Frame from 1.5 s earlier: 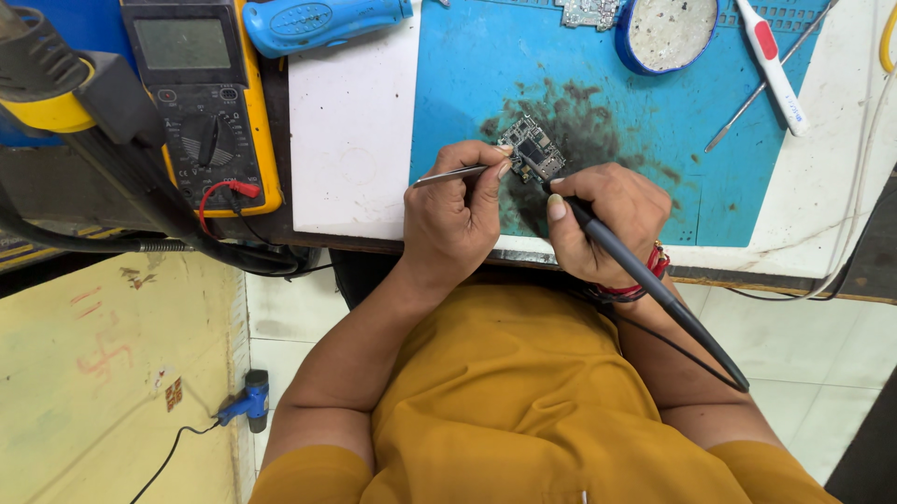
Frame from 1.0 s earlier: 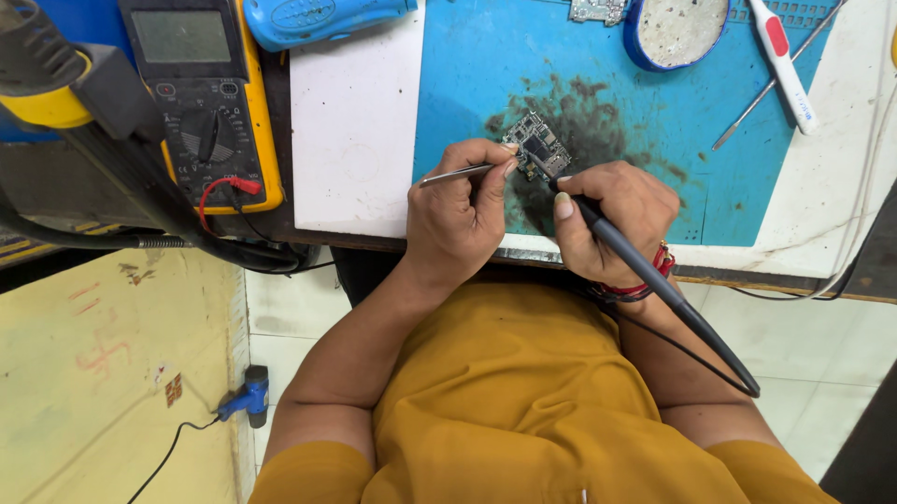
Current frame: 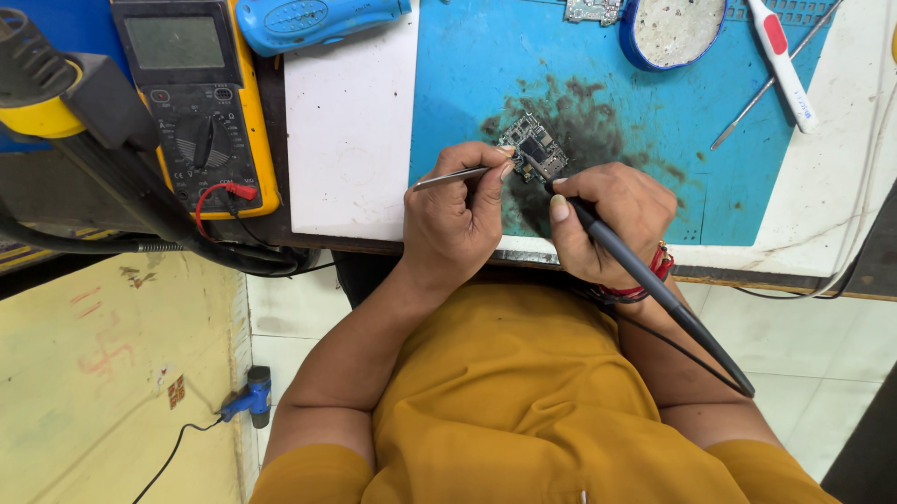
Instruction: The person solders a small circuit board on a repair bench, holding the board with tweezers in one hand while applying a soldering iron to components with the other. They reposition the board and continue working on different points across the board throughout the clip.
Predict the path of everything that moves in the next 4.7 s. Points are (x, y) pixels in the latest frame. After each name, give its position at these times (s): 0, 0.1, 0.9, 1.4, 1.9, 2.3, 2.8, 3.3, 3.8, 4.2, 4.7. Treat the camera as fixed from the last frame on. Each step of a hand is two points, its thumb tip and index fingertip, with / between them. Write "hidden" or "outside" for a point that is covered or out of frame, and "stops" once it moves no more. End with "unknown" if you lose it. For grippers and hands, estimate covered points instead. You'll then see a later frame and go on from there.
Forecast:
grey soldering iron: (625, 256) (626, 256) (625, 258) (628, 258) (625, 258) (622, 259) (624, 257) (599, 230) (576, 201) (623, 232) (631, 251)
right hand: (558, 194)/(570, 189) (559, 193)/(571, 188) (559, 195)/(571, 188) (560, 196)/(573, 191) (558, 195)/(569, 190) (557, 195)/(569, 190) (558, 194)/(569, 189) (564, 169)/(568, 149) (550, 174)/(568, 124) (578, 181)/(595, 163) (566, 199)/(574, 192)

